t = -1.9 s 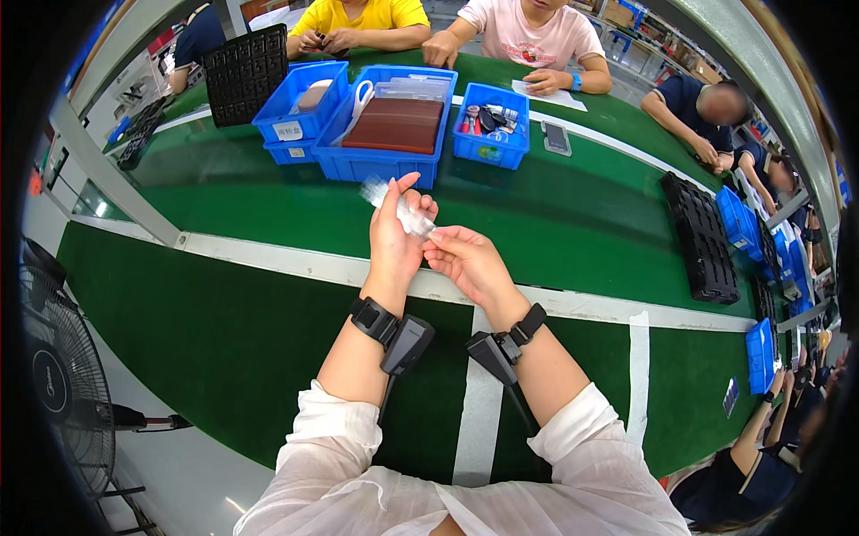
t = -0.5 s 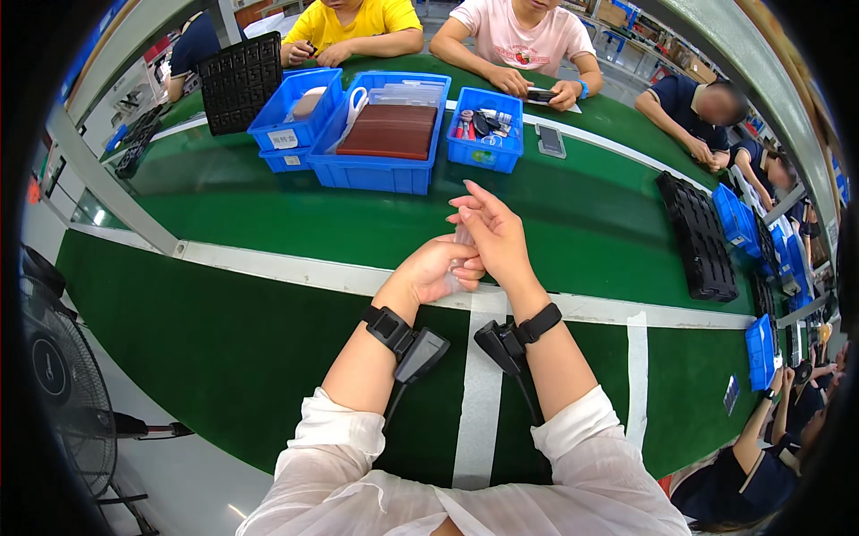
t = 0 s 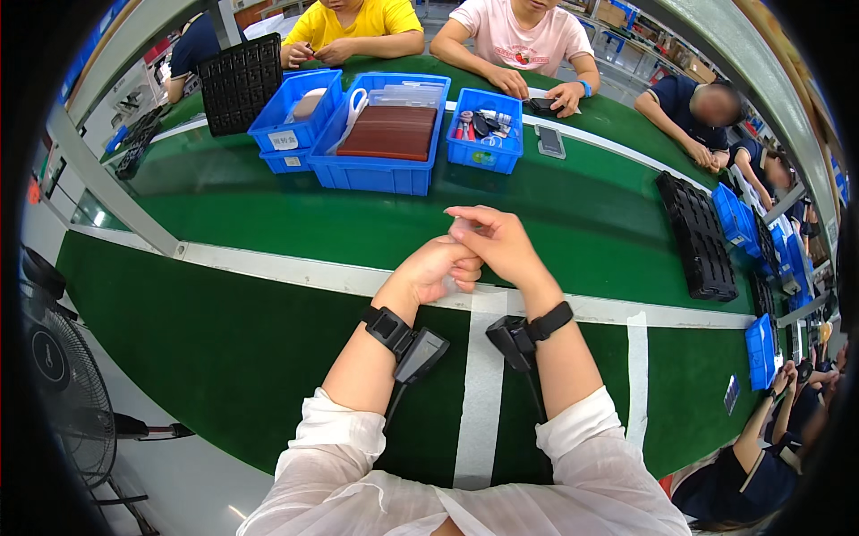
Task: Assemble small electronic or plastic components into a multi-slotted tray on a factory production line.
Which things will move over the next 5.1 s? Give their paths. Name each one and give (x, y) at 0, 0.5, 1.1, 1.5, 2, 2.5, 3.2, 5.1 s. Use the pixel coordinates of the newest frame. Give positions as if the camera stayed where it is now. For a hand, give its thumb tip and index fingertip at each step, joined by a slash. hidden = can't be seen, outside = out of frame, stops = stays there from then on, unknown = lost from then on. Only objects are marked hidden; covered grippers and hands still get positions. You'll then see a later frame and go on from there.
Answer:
small clear plastic bag: (459, 241) (480, 265) (481, 248) (499, 249) hidden hidden hidden hidden
small white component: hidden hidden hidden (515, 254) (501, 249) (493, 240) (467, 254) hidden
left hand: (478, 248)/(474, 250) (498, 287)/(484, 274) (496, 257)/(510, 249) (501, 255)/(507, 260) (494, 260)/(499, 266) (490, 249)/(488, 257) (451, 246)/(459, 249) (378, 320)/(386, 338)
right hand: (459, 229)/(452, 213) (479, 260)/(473, 248) (489, 245)/(477, 243) (508, 244)/(503, 242) (505, 249)/(500, 242) (500, 236)/(495, 226) (478, 241)/(481, 232) (337, 63)/(342, 65)

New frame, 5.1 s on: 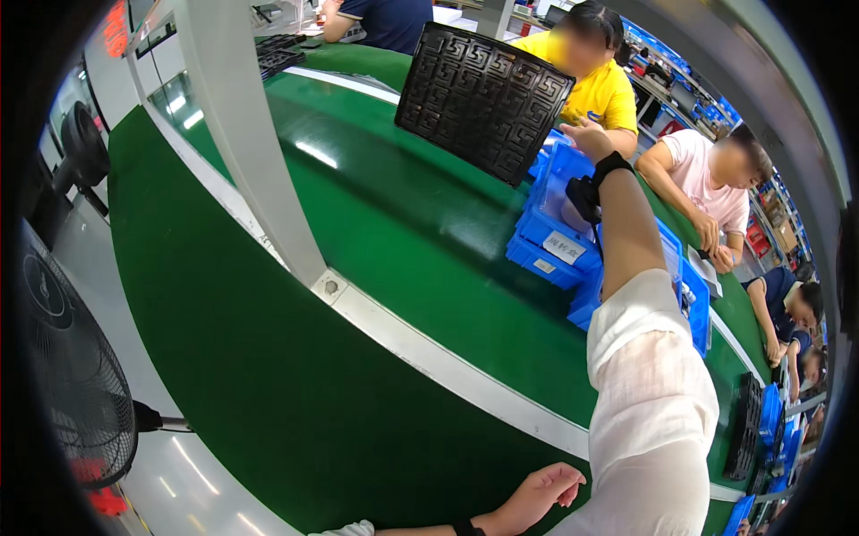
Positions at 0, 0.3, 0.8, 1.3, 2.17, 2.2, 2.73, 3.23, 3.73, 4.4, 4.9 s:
left hand: (585, 479)/(584, 494) (584, 465)/(591, 478) (540, 376)/(546, 382) (514, 373)/(522, 374) outside outside outside outside outside outside outside
right hand: (583, 125)/(581, 126) (621, 129)/(623, 124) (714, 479)/(702, 484) (701, 470)/(690, 474) (696, 465)/(685, 470) (697, 466)/(686, 470) (696, 468)/(684, 472) (698, 466)/(687, 471) (698, 464)/(687, 469) (697, 465)/(685, 470) (745, 524)/(737, 526)

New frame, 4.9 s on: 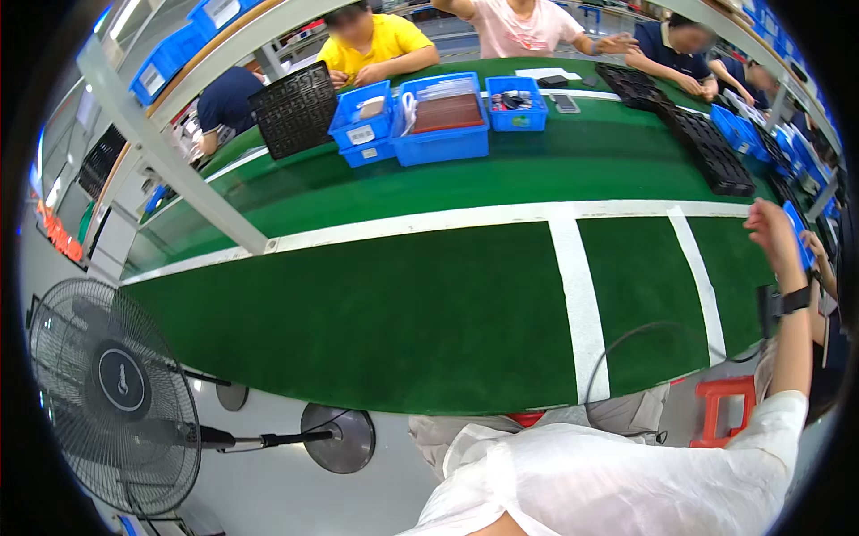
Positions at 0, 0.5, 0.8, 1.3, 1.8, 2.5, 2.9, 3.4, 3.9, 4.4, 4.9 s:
left hand: (443, 488)/(446, 484) (446, 490)/(450, 486) (444, 434)/(444, 441) (524, 208)/(534, 215) (531, 211)/(539, 215) (535, 220)/(544, 227) (533, 222)/(542, 228) unknown

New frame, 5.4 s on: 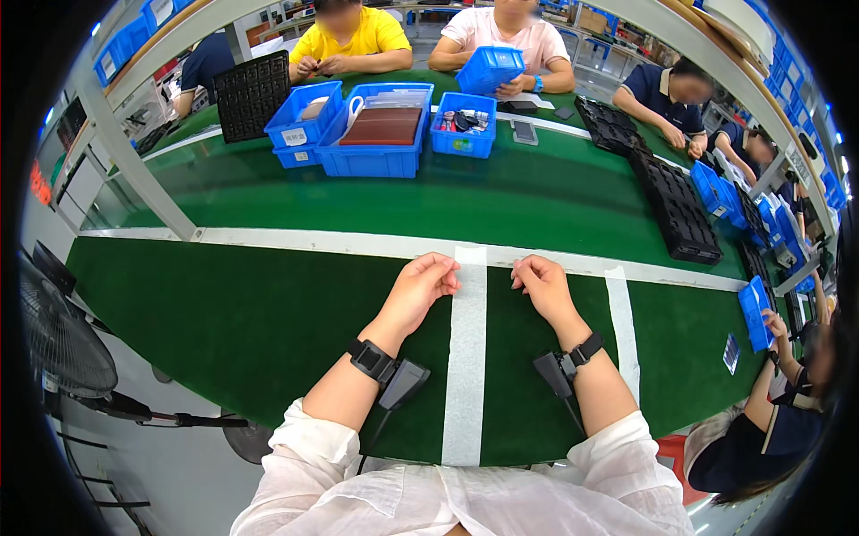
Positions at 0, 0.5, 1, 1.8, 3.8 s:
empty blue plastic bin: (490, 70) (490, 70) (490, 70) (548, 183) (485, 202)
right hand: (516, 263)/(514, 276) (517, 266)/(514, 278) (518, 264)/(514, 275) (556, 221)/(577, 207) unknown

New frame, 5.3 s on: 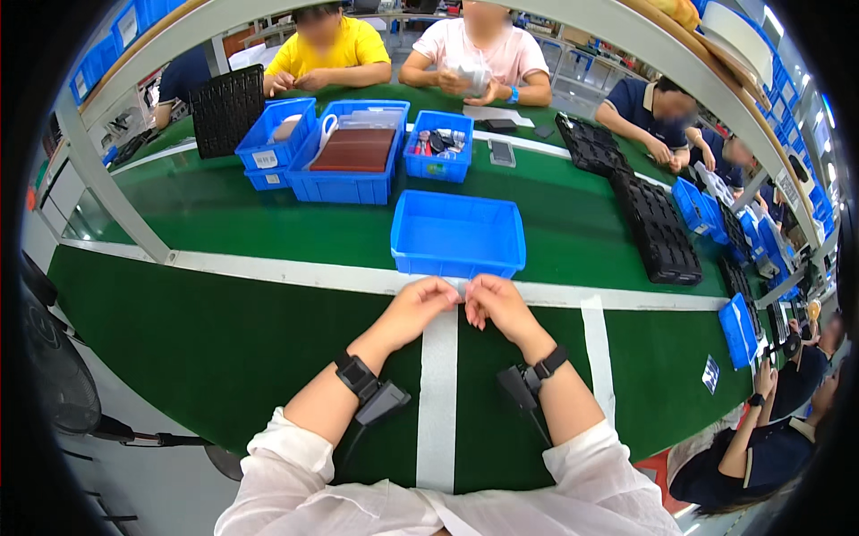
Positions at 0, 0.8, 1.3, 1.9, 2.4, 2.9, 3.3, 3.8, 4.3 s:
small clear plastic bag: (459, 289) (446, 295) (450, 297) (444, 297) (442, 299) (456, 298) stops
left hand: (453, 297)/(456, 302) (405, 267)/(409, 293) (404, 279)/(385, 308) (395, 279)/(383, 308) (400, 290)/(376, 309) (423, 304)/(394, 321) (433, 305)/(409, 333) (440, 307)/(415, 331) (443, 309)/(418, 333)
right hand: (468, 284)/(469, 299) (476, 297)/(506, 309) (489, 301)/(519, 312) unknown

